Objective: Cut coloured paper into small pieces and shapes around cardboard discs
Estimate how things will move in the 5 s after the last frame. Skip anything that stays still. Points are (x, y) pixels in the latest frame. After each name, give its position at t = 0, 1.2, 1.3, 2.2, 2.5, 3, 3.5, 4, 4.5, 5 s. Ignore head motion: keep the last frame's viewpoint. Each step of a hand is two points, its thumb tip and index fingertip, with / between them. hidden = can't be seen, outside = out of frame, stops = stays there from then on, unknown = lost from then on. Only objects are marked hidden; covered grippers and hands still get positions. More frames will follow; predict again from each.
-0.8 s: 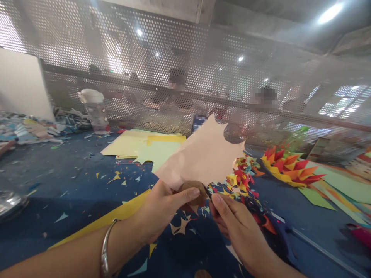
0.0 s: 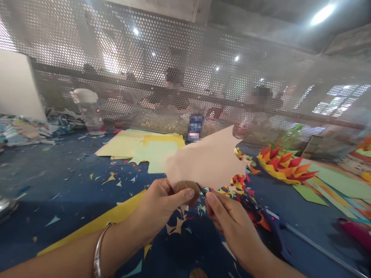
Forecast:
pale pink paper sheet: (206, 161) (217, 169) (217, 170) (213, 173) (215, 173) (215, 175) (218, 178) (220, 180) (217, 178) (214, 182)
left hand: (199, 190)/(196, 205) (198, 191)/(194, 200) (197, 190)/(194, 196) (200, 198)/(197, 206) (202, 201)/(195, 208) (202, 201)/(197, 210) (202, 202)/(192, 213) (203, 202)/(202, 201) (202, 202)/(200, 201) (202, 202)/(196, 208)

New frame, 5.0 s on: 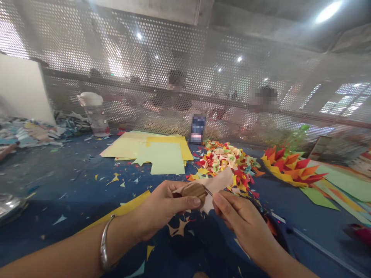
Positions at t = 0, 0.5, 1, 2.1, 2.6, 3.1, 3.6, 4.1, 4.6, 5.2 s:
pale pink paper sheet: (217, 183) (219, 187) (215, 192) (219, 191) (219, 193) (220, 193) (220, 197) (220, 196) (219, 187) (217, 182)
larger cardboard disc: (194, 195) (194, 195) (194, 196) (191, 204) (190, 206) (189, 209) (190, 212) (189, 213) (191, 210) (195, 207)
small thread snips: (210, 193) (210, 193) (210, 193) (205, 201) (204, 204) (203, 206) (202, 208) (203, 209) (206, 207) (220, 206)
left hand: (204, 203)/(198, 210) (204, 204)/(206, 207) (202, 206)/(208, 203) (196, 219)/(199, 221) (194, 222)/(198, 222) (192, 225)/(200, 226) (189, 230)/(196, 231) (191, 233)/(197, 233) (191, 228)/(206, 225) (202, 221)/(198, 225)
right hand: (213, 195)/(223, 217) (214, 196)/(223, 218) (214, 197)/(223, 220) (211, 202)/(223, 223) (209, 204)/(222, 226) (208, 206)/(221, 227) (207, 207)/(222, 228) (207, 209)/(220, 230) (205, 215)/(223, 226) (206, 211)/(209, 214)

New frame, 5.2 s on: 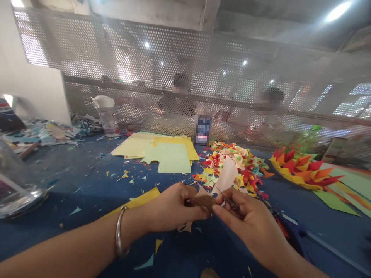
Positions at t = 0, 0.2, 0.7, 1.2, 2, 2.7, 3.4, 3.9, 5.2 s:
pale pink paper sheet: (225, 178) (235, 177) (223, 178) (212, 178) (215, 184) (210, 189) stops
larger cardboard disc: (203, 202) (204, 197) (198, 190) (203, 195) (206, 201) (205, 202) (204, 198) (204, 199) (202, 208)
small thread snips: (228, 202) (230, 198) (219, 192) (218, 194) (218, 198) (217, 199) (218, 197) (219, 197) (218, 204)
left hand: (210, 215)/(206, 220) (216, 204)/(209, 208) (207, 187)/(208, 193) (213, 196)/(213, 199) (218, 209)/(217, 212) (219, 207)/(217, 213) (216, 205)/(216, 210) (217, 207)/(213, 215) (211, 222)/(211, 223)
right hand: (214, 206)/(217, 210) (217, 203)/(217, 206) (222, 198)/(225, 214) (220, 200)/(223, 214) (219, 204)/(222, 222) (220, 205)/(222, 223) (222, 202)/(230, 220) (221, 201)/(235, 222) (219, 208)/(234, 227)

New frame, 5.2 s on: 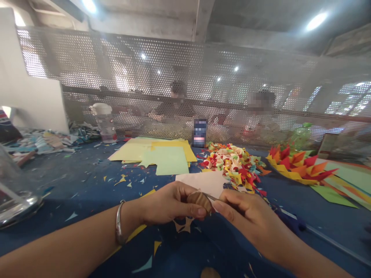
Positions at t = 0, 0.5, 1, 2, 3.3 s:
larger cardboard disc: (199, 204) (199, 208) (199, 212) (187, 234) hidden
small thread snips: (214, 199) (213, 201) (212, 204) (218, 190) (218, 189)
left hand: (208, 216)/(208, 219) (207, 222)/(208, 224) (208, 229)/(211, 227) (202, 217)/(196, 217) outside
right hand: (215, 203)/(231, 221) (214, 204)/(233, 223) (213, 208)/(235, 225) (217, 194)/(230, 212) (217, 195)/(229, 209)

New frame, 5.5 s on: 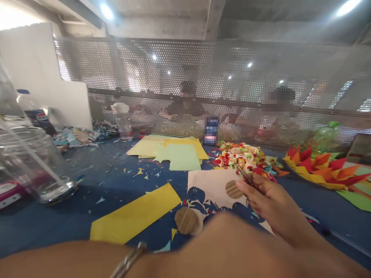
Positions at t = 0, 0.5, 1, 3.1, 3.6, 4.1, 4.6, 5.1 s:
smaller cardboard disc: (234, 189) (236, 185) (236, 186) (250, 178) (250, 176) (251, 175) (219, 210) (217, 217)
small thread snips: (246, 177) (247, 173) (246, 173) (274, 168) (274, 168) (278, 171) (233, 195) (229, 197)
light green paper sheet: (181, 156) (181, 156) (183, 151) (218, 178) (222, 173) (207, 157) (214, 175) (214, 180)
right hand: (237, 180)/(235, 185) (238, 178)/(235, 181) (238, 178)/(235, 182) (255, 170)/(257, 179) (256, 169)/(256, 176) (257, 171)/(256, 175) (222, 198)/(228, 206) (220, 201)/(227, 211)

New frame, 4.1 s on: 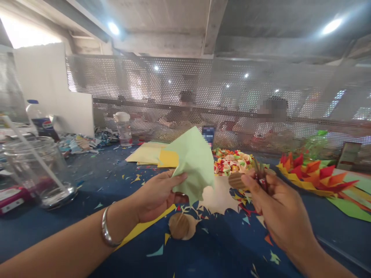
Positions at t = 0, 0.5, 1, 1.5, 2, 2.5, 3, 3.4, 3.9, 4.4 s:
smaller cardboard disc: (237, 181) (209, 213) (208, 220) (206, 221) (205, 212) (208, 211) (207, 212) (201, 195) stops
small thread snips: (261, 177) (222, 199) (219, 201) (216, 202) (227, 199) (233, 195) (233, 196) (221, 190) (215, 197) (214, 196)
light green paper sheet: (193, 164) (203, 180) (203, 185) (203, 190) (200, 182) (197, 174) (197, 177) (185, 165) (184, 163) (185, 160)
left hand: (191, 176)/(198, 176) (206, 191)/(211, 196) (212, 208)/(214, 207) (210, 210)/(212, 208) (211, 215)/(213, 204) (211, 212)/(205, 189) (219, 215)/(214, 216) (208, 197)/(207, 195) stops
right hand: (243, 177)/(243, 180) (212, 202)/(217, 210) (210, 205)/(216, 214) (209, 208)/(216, 218) (213, 203)/(221, 208) (214, 202)/(225, 210) (215, 201)/(224, 208) (220, 193)/(221, 210) (215, 198)/(220, 222) (215, 198)/(223, 220)

